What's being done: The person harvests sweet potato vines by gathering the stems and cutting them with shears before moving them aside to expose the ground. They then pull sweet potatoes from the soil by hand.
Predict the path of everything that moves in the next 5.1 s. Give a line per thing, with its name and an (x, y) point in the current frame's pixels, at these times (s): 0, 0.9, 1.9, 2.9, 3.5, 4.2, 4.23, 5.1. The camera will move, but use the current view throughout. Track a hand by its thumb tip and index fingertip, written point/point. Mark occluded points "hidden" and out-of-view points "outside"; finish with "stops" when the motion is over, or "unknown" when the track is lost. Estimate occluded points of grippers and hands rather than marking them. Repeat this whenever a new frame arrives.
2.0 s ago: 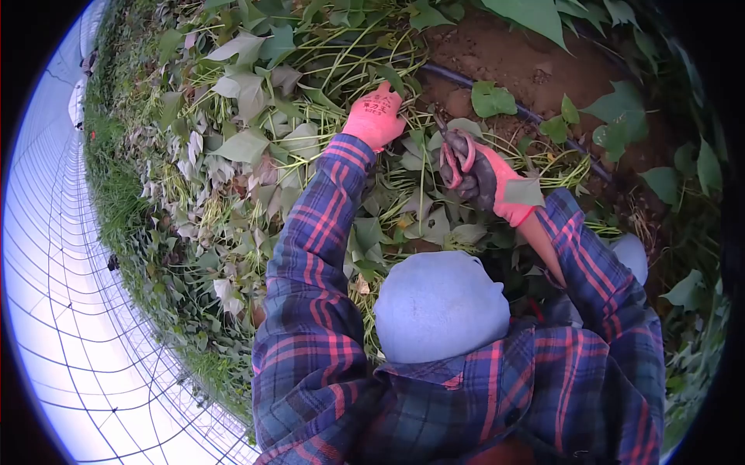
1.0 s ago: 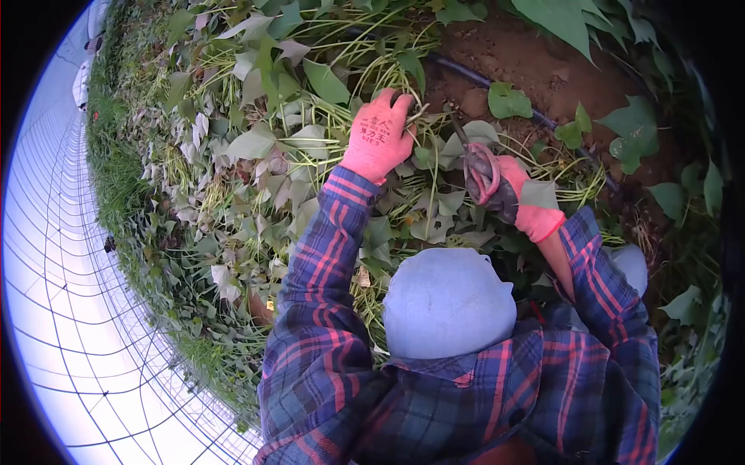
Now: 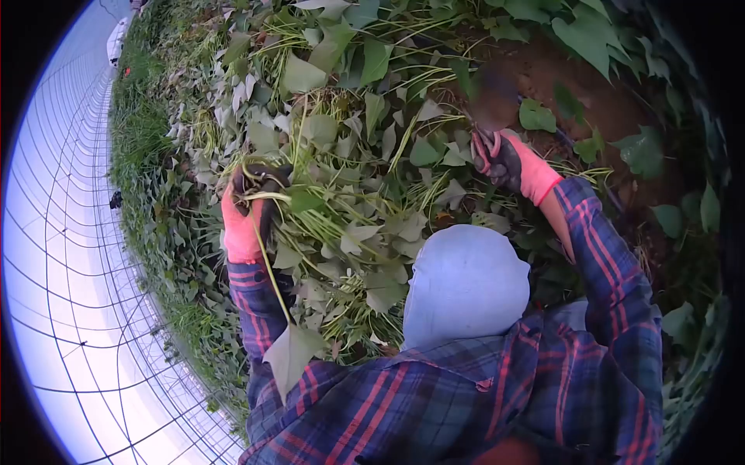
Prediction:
pink-handled shears: (483, 144) (465, 118) (567, 172) (560, 162) (558, 172) (614, 258) (624, 268) (589, 418)
bunch of sweet potato vines: (314, 215) (361, 133) (389, 188) (335, 396) (346, 301) hidden hidden hidden
left hand: (267, 186)/(261, 166) (440, 103)/(432, 89) (411, 166)/(403, 136) (390, 368)/(384, 356) (428, 307)/(427, 297) (527, 293)/(534, 277) (531, 299)/(539, 284) (514, 420)/(529, 414)
right hand: (481, 134)/(479, 146) (467, 103)/(468, 117) (563, 188)/(564, 170) (553, 178)/(558, 157) (551, 190)/(558, 166) (613, 274)/(604, 262) (622, 287)/(613, 269) (586, 422)/(590, 410)

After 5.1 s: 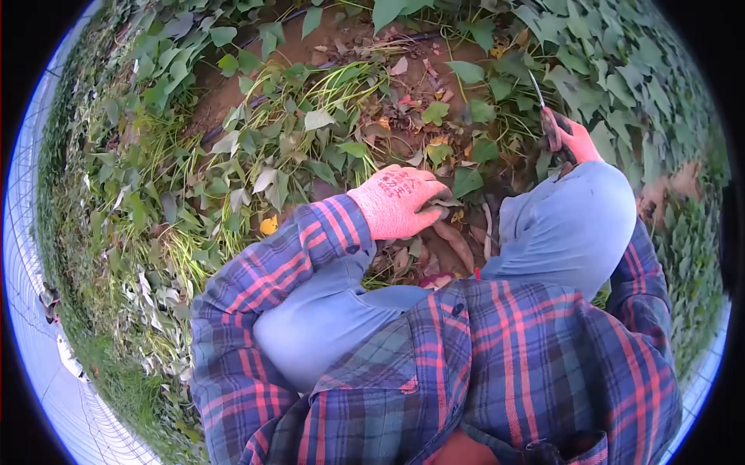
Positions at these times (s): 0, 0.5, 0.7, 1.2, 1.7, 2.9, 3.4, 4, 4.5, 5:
pink-handled shears: (547, 119) (585, 157) (574, 146) (574, 158) (567, 155) (539, 134) (520, 123) (531, 103) (513, 109) (521, 133)
bunch of sweet potato vines: hidden hidden hidden hidden hidden (468, 57) (468, 57) (459, 41) (459, 44) (519, 42)
left hand: (434, 212)/(442, 190) (455, 230)/(464, 215) (515, 179)/(526, 170) (486, 88)/(488, 78) (598, 220)/(610, 213) (485, 101)/(477, 100) (527, 87)/(523, 81) (499, 73)/(503, 68) (501, 81)/(498, 75) (574, 11)/(558, 1)
right hand: (548, 121)/(539, 118) (585, 157)/(578, 151) (576, 139)/(567, 139) (579, 154)/(571, 156) (570, 152)/(562, 153) (543, 135)/(532, 138) (522, 133)/(514, 125) (539, 100)/(529, 93) (522, 114)/(515, 105) (522, 135)/(511, 133)

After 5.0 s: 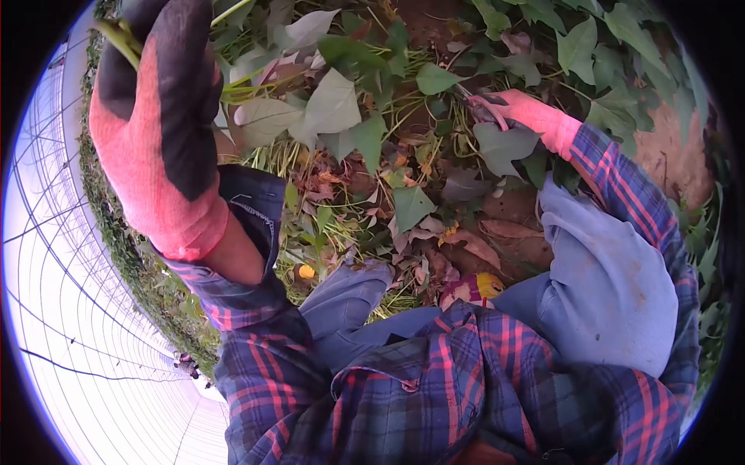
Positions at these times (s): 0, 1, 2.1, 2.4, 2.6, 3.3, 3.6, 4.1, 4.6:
pink-handled shears: (483, 106) (472, 90) (460, 82) (467, 86) (499, 93) (553, 99) (538, 72) (548, 77) (540, 75)
bunch of sweet potato vines: (291, 81) (355, 104) (336, 91) (334, 82) (336, 74) (344, 96) (311, 81) (418, 89) (419, 84)
left hand: outside (412, 140)/(409, 127) (408, 69)/(404, 71) (412, 72)/(401, 70) (409, 78)/(395, 63) (330, 89)/(322, 80) (170, 58)/(229, 16) (481, 72)/(476, 70) (483, 58)/(475, 58)
right hand: (482, 113)/(470, 109) (468, 88)/(461, 84) (450, 70)/(452, 86) (457, 78)/(457, 92) (504, 98)/(495, 96) (560, 96)/(545, 90) (545, 84)/(534, 75) (549, 76)/(558, 82) (540, 72)/(543, 80)

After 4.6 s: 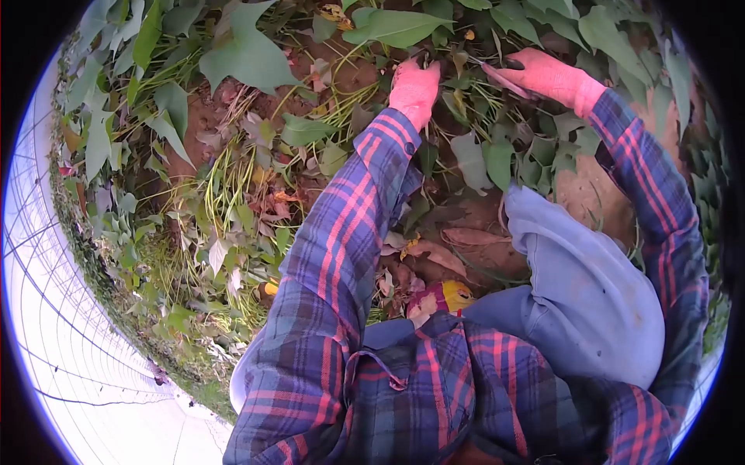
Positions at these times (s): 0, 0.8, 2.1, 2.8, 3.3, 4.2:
pink-handled shears: (497, 76) (503, 76) (498, 82) (497, 82) (515, 84) (502, 77)
bunch of sweet potato vines: (372, 93) (383, 107) (453, 140) (468, 133) (490, 166) (485, 130)
left hand: (438, 63)/(431, 63) (440, 76)/(433, 77) (456, 71)/(448, 61) (455, 70)/(442, 61) (477, 149)/(472, 125) (468, 65)/(463, 61)
right hand: (497, 73)/(501, 80) (495, 65)/(507, 82) (502, 85)/(509, 87) (498, 89)/(494, 77) (511, 84)/(519, 76) (510, 73)/(496, 64)

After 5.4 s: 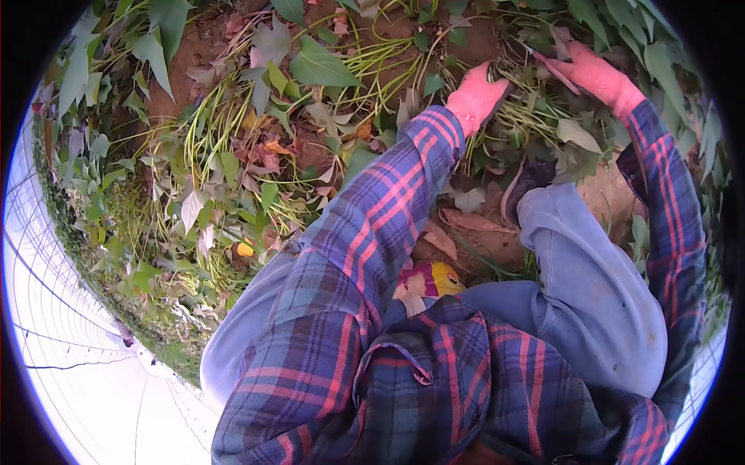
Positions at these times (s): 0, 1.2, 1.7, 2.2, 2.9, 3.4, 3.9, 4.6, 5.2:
pink-handled shears: (547, 64) (544, 78) (549, 86) (596, 61) (565, 98) (538, 101) (554, 95) (580, 86) (551, 59)
bunch of sweet potato vines: (518, 116) (528, 123) (524, 122) (496, 138) (331, 153) (495, 109) (556, 169) (421, 72) (511, 64)
left hand: (511, 82)/(506, 70) (516, 68)/(512, 63) (509, 71)/(499, 57) (454, 107)/(447, 92) (198, 38)/(207, 2) (462, 21)/outside (563, 117)/(574, 80) (414, 3)/outside (541, 26)/(529, 9)
right hand: (548, 63)/(550, 50) (559, 91)/(549, 71) (548, 91)/(538, 74) (595, 64)/(576, 51) (564, 82)/(555, 91) (549, 93)/(546, 101) (550, 51)/(557, 38) (582, 90)/(569, 80) (541, 57)/(531, 45)

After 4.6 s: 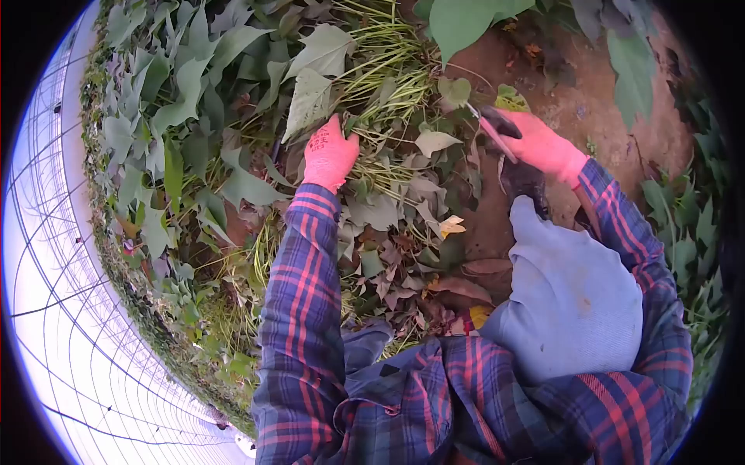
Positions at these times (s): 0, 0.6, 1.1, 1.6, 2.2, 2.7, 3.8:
pink-handled shears: (491, 128) (473, 107) (479, 100) (470, 93) (494, 96) (448, 134) (459, 95)
bunch of sweet potato vines: (384, 180) (431, 148) (433, 146) (435, 148) (442, 159) (435, 190) (378, 142)
left hand: (353, 133)/(335, 116) (436, 99)/(422, 87) (426, 105)/(413, 92) (428, 107)/(415, 93) (426, 133)/(415, 109) (439, 172)/(426, 136) (389, 102)/(391, 77)
right hand: (490, 133)/(483, 127) (463, 114)/(455, 104) (474, 99)/(465, 97) (471, 97)/(460, 95) (478, 93)/(476, 86) (448, 147)/(445, 131) (465, 92)/(452, 100)

